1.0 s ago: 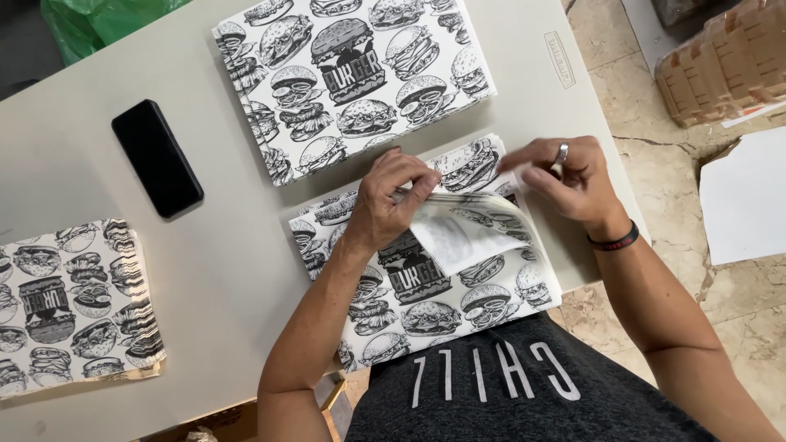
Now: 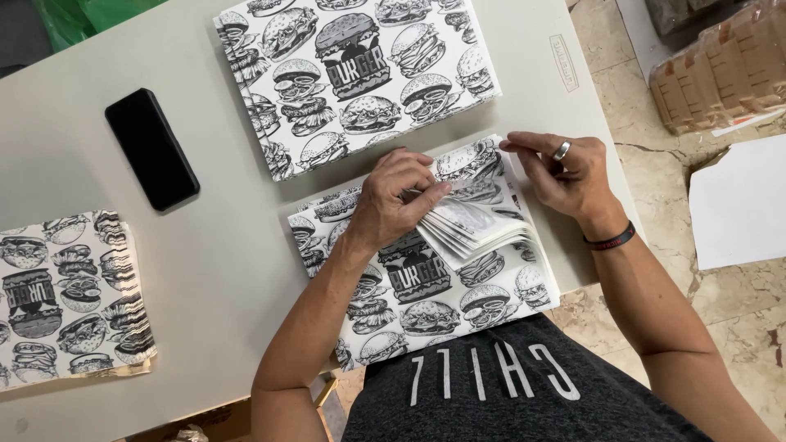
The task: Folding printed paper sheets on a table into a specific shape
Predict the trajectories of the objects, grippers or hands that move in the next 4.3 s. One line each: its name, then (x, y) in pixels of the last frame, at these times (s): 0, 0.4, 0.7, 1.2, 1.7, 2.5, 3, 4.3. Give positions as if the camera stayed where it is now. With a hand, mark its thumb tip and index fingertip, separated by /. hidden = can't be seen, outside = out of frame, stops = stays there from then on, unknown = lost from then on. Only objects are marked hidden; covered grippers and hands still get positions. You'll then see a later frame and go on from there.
left hand: (449, 189)/(430, 203) (444, 182)/(439, 176) (445, 182)/(434, 203) (445, 181)/(433, 201) (444, 182)/(432, 201) (445, 182)/(432, 201) (443, 182)/(434, 199) (449, 197)/(469, 183)
right hand: (517, 150)/(503, 138) (511, 152)/(495, 141) (512, 156)/(496, 143) (514, 156)/(499, 144) (514, 156)/(497, 143) (512, 157)/(498, 146) (508, 203)/(492, 199) (506, 202)/(502, 200)

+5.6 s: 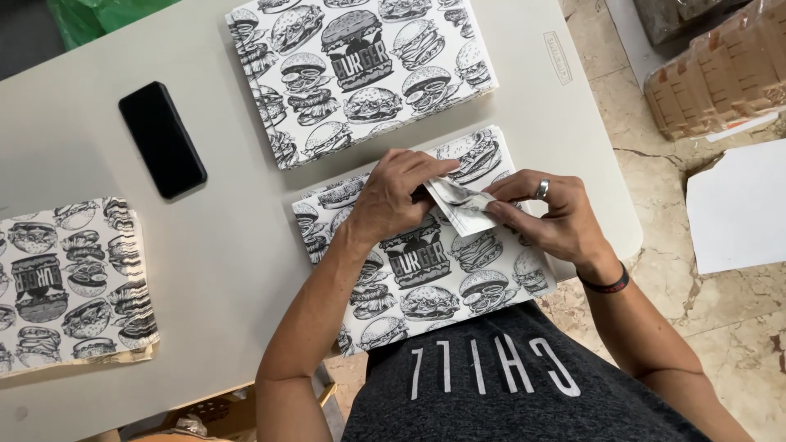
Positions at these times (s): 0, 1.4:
left hand: (437, 193)/(455, 167) (451, 187)/(468, 174)
right hand: (492, 207)/(492, 203) (504, 165)/(507, 151)

